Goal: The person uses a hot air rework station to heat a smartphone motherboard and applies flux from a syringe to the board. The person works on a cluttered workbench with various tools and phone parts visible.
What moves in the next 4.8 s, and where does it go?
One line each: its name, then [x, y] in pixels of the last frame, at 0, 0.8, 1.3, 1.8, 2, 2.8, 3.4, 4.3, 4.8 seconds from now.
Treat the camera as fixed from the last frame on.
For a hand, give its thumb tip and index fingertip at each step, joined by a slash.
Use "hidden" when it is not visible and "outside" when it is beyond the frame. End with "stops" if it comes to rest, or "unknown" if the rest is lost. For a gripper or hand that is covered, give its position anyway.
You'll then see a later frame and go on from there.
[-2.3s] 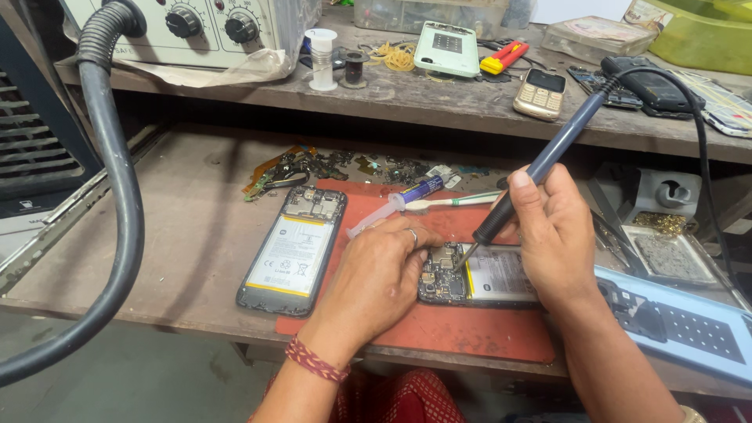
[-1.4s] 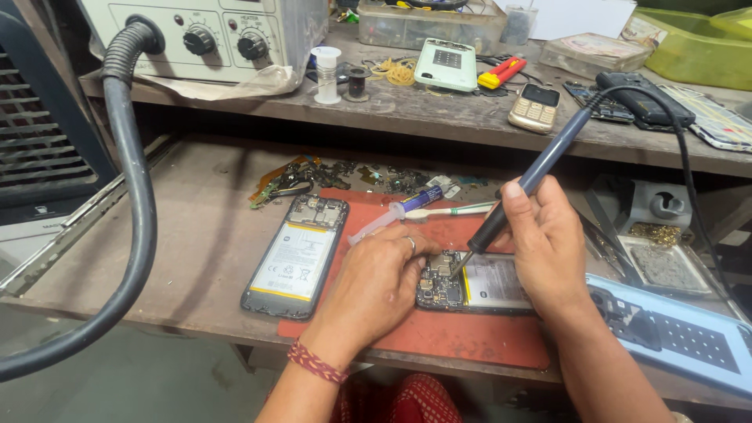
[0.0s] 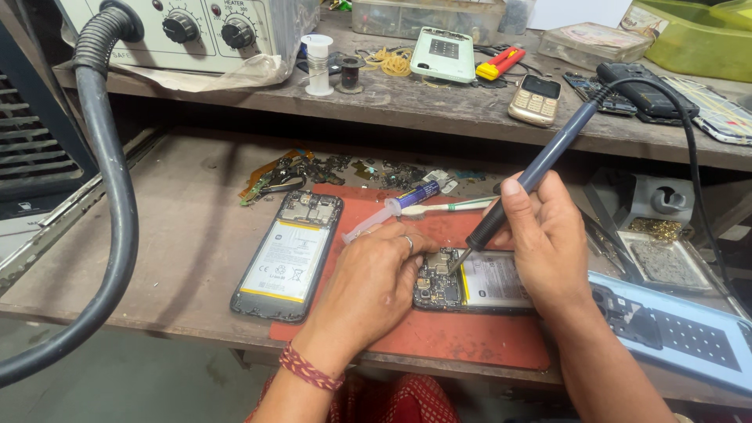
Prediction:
right hand: [508, 183]/[503, 192] [500, 188]/[505, 188] [496, 190]/[503, 190] stops

